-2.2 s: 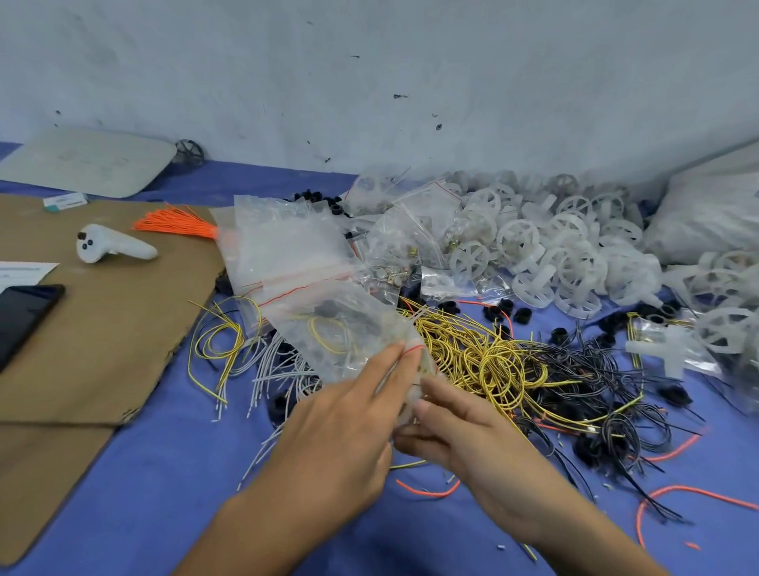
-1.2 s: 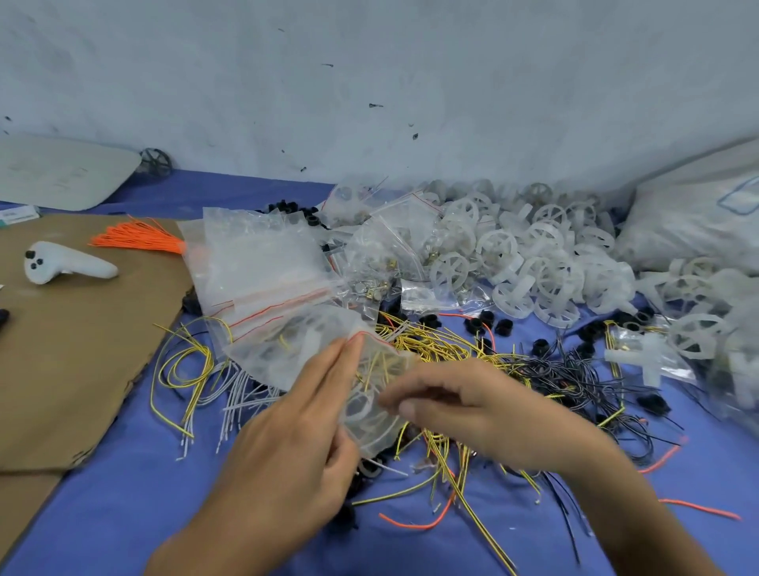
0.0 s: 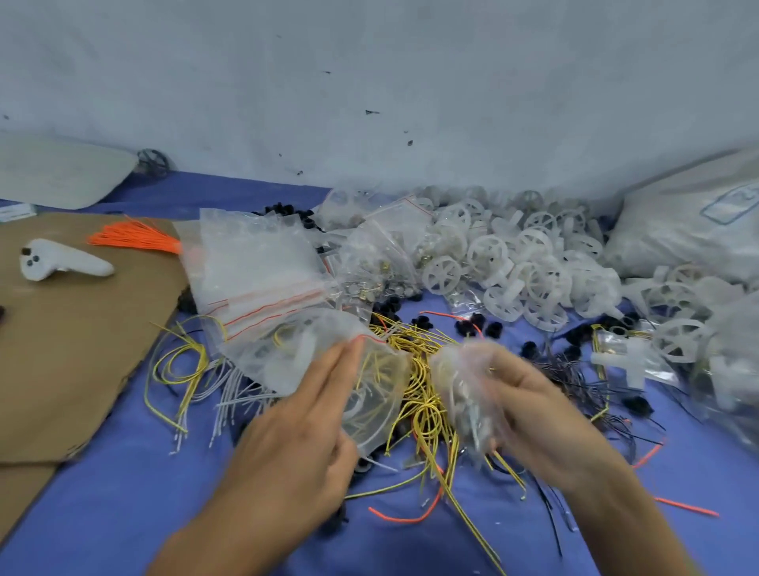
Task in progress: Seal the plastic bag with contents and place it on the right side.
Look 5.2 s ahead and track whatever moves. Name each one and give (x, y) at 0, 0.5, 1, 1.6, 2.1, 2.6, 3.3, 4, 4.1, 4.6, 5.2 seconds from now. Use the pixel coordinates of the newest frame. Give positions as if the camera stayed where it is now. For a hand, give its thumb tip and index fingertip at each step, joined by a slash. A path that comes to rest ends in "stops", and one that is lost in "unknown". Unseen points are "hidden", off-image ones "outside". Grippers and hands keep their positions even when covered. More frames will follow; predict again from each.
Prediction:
clear zip bag with red seal: (326, 366) (307, 364) (305, 370) (342, 347) (388, 433) (402, 488) (396, 506) (391, 513) (392, 510) (394, 502) (388, 502)
small clear packet of hardware: (468, 398) (326, 371) (314, 375) hidden hidden hidden hidden hidden hidden hidden hidden
left hand: (346, 433)/(367, 327) (334, 507)/(360, 378) (339, 492)/(381, 420) (278, 378)/(286, 376) (286, 290)/(275, 285) (311, 366)/(302, 324) (313, 376)/(284, 346) (350, 387)/(328, 330) (343, 387)/(333, 332) (351, 391)/(348, 385) (347, 396)/(347, 396)
right hand: (458, 388)/(438, 365) (333, 406)/(303, 402) (354, 439)/(330, 423) (411, 339)/(414, 326) (488, 299)/(512, 318) (456, 357)/(460, 341) (323, 384)/(325, 374) (340, 392)/(360, 387) (346, 392)/(362, 381) (405, 378)/(412, 377) (486, 390)/(495, 386)

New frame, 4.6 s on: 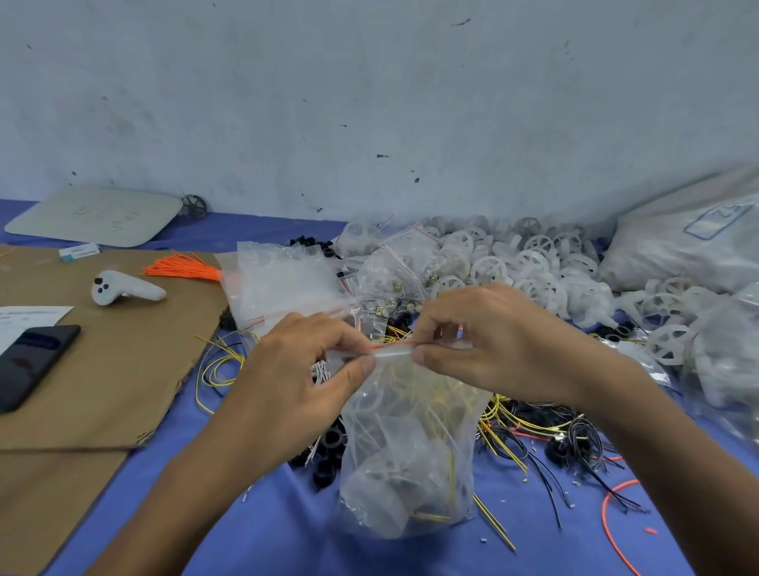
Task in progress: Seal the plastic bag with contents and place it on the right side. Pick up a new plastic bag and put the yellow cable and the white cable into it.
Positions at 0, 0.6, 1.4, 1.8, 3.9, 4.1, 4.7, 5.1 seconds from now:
clear zip bag with red seal: (407, 439) (402, 440) (411, 456) (414, 456) hidden outside hidden hidden
left hand: (373, 362)/(371, 357) (370, 365)/(371, 362) (470, 361)/(466, 359) (469, 358)/(459, 355) unknown
right hand: (412, 348)/(418, 349) (474, 358)/(481, 356) (479, 370)/(488, 374) (471, 366)/(473, 366) unknown

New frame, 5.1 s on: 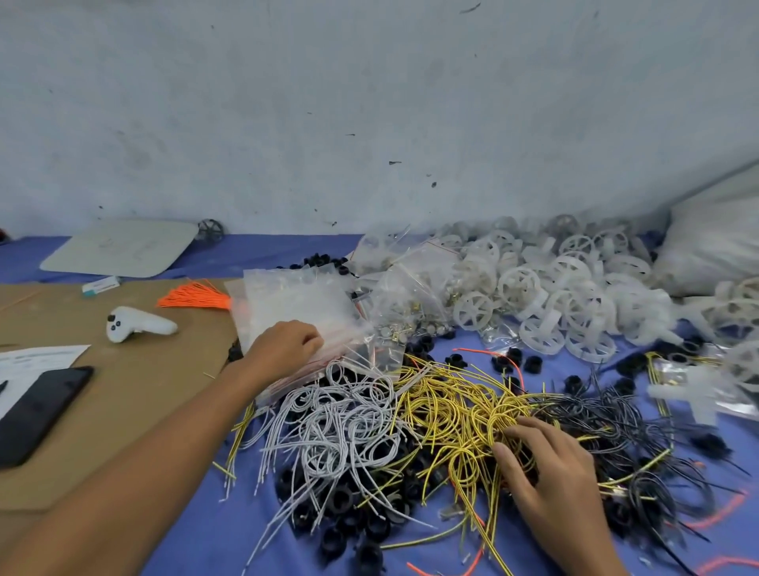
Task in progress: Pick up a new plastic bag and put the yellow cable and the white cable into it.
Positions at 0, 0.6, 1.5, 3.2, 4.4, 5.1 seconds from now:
clear zip bag: (296, 311) (297, 313) (317, 324) hidden (395, 382) (402, 403)
coiled yellow cable: hidden hidden hidden (490, 422) (456, 455) hidden
left hand: (320, 338)/(319, 346) (327, 351)/(320, 356) (335, 340)/(360, 322) unknown

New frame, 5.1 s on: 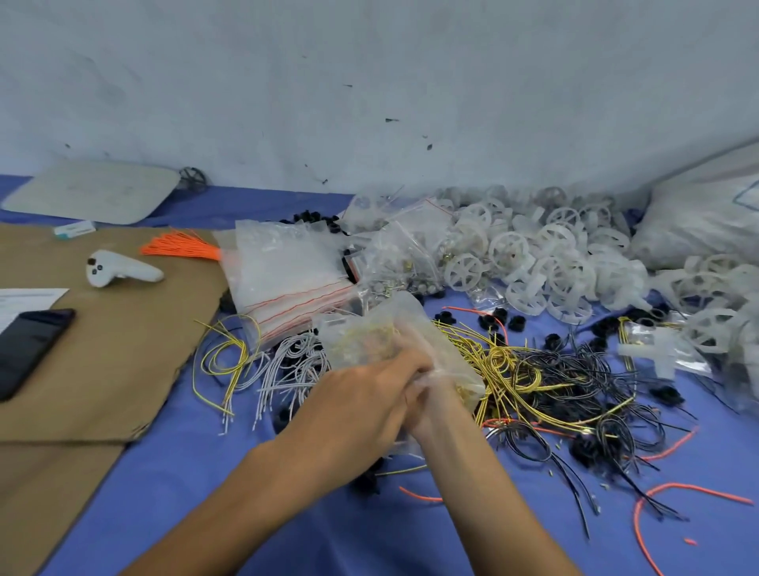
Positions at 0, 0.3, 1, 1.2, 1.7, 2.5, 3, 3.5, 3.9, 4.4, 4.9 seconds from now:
clear zip bag: (397, 350) (392, 320) (376, 265) (375, 268) (380, 271) (394, 324) (385, 328) (391, 325) (408, 348) stops
coiled yellow cable: hidden hidden (373, 313) (373, 314) (371, 307) (367, 325) (352, 322) (359, 325) (367, 325) (363, 324) (370, 324)
coiled white cable: hidden hidden (347, 388) (341, 383) (390, 352) (404, 410) (372, 323) hidden hidden hidden hidden
coiled black cable: hidden hidden hidden hidden hidden hidden hidden hidden (553, 368) (557, 361) (573, 360)
left hand: (426, 383)/(434, 368) (378, 343)/(396, 318) (360, 198)/(367, 202) (361, 206)/(367, 211) (367, 220)/(373, 225) (419, 342)/(427, 324) (407, 360)/(422, 332) (405, 343)/(419, 317) (412, 347)/(422, 321) (414, 345)/(422, 321) (422, 340)/(427, 320)

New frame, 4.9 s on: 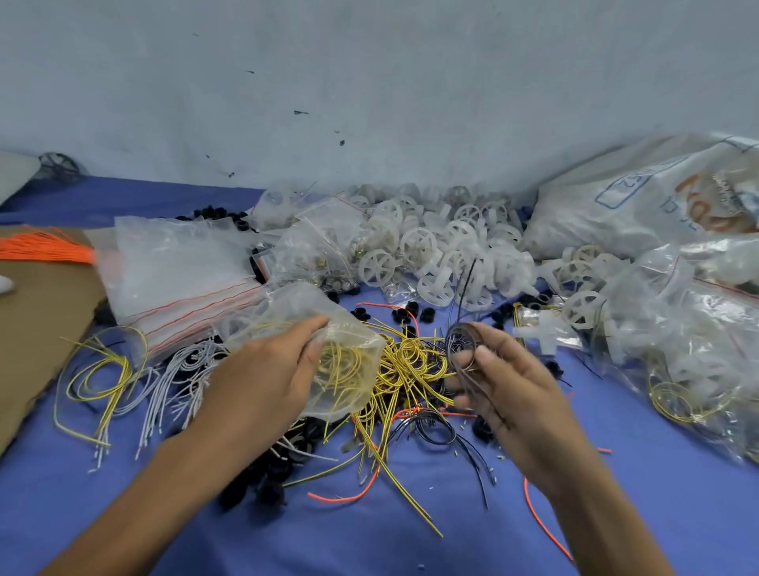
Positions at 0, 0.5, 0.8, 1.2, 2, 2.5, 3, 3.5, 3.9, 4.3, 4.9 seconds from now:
clear zip bag: (311, 344) (296, 340) (291, 337) (289, 338) (304, 359) (308, 359) (309, 361) (308, 361) (290, 344) (286, 337) (309, 345)
coiled yellow cable: (279, 327) (273, 338) (272, 337) (271, 336) (269, 334) (278, 339) (278, 338) (273, 339) (269, 339) (258, 335) (282, 319)
coiled black cable: (464, 347) (337, 346) (269, 345) (257, 353) hidden hidden hidden hidden hidden hidden hidden
black plastic cap: (484, 429) (484, 429) (484, 429) (484, 429) (479, 427) (476, 425) (471, 428) (475, 393) hidden hidden hidden
pair of white plastic wheels: hidden hidden hidden hidden hidden hidden hidden hidden hidden (411, 279) (436, 282)
left hand: (323, 340)/(330, 319) (336, 378)/(347, 344) (324, 377)/(341, 335) (323, 369)/(336, 329) (315, 371)/(326, 343) (322, 371)/(331, 342) (324, 373)/(333, 344) (326, 376)/(335, 347) (333, 392)/(340, 357) (317, 370)/(327, 336) (325, 365)/(338, 338)
right hand: (479, 354)/(464, 334) (325, 393)/(316, 383) (292, 355)/(256, 363) (300, 348)/(278, 346) (467, 435)/(455, 429) (477, 439)/(474, 411) (473, 435)/(468, 428) (481, 398)/(477, 397) (330, 415)/(330, 431) (316, 400)/(305, 415) (436, 281)/(444, 254)

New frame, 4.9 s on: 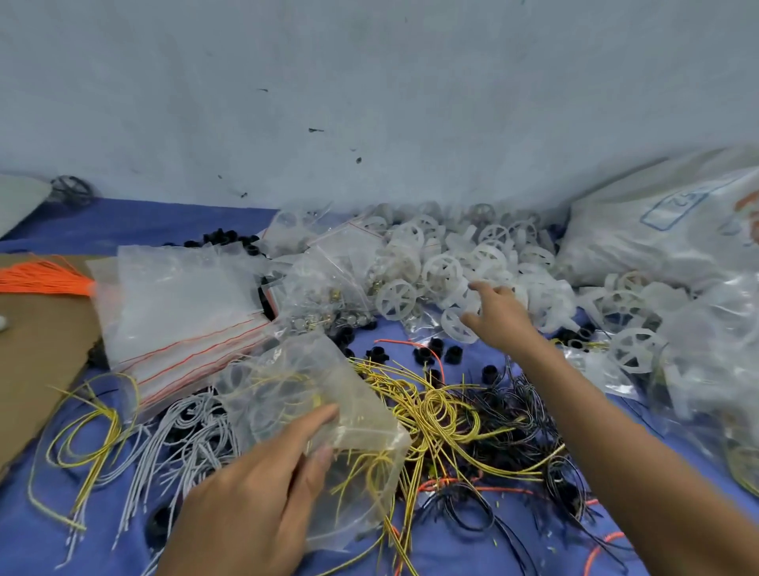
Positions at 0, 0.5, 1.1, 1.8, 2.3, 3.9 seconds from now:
clear zip bag: (318, 428) (340, 419) (327, 437) (285, 422) (278, 428) (270, 408)
coiled yellow cable: (285, 394) (305, 380) hidden hidden hidden hidden
pair of white plastic wheels: (465, 318) (470, 311) (526, 408) (373, 520) (296, 529) (266, 407)
left hand: (337, 460)/(354, 415) (346, 451)/(358, 399) (355, 437)/(339, 420) (329, 469)/(334, 448) (330, 471)/(337, 454) (327, 462)/(345, 427)
right hand: (463, 316)/(472, 284) (476, 302)/(464, 291) (524, 389)/(505, 382) (396, 461)/(381, 467) (348, 474)/(318, 495) (314, 480)/(302, 493)

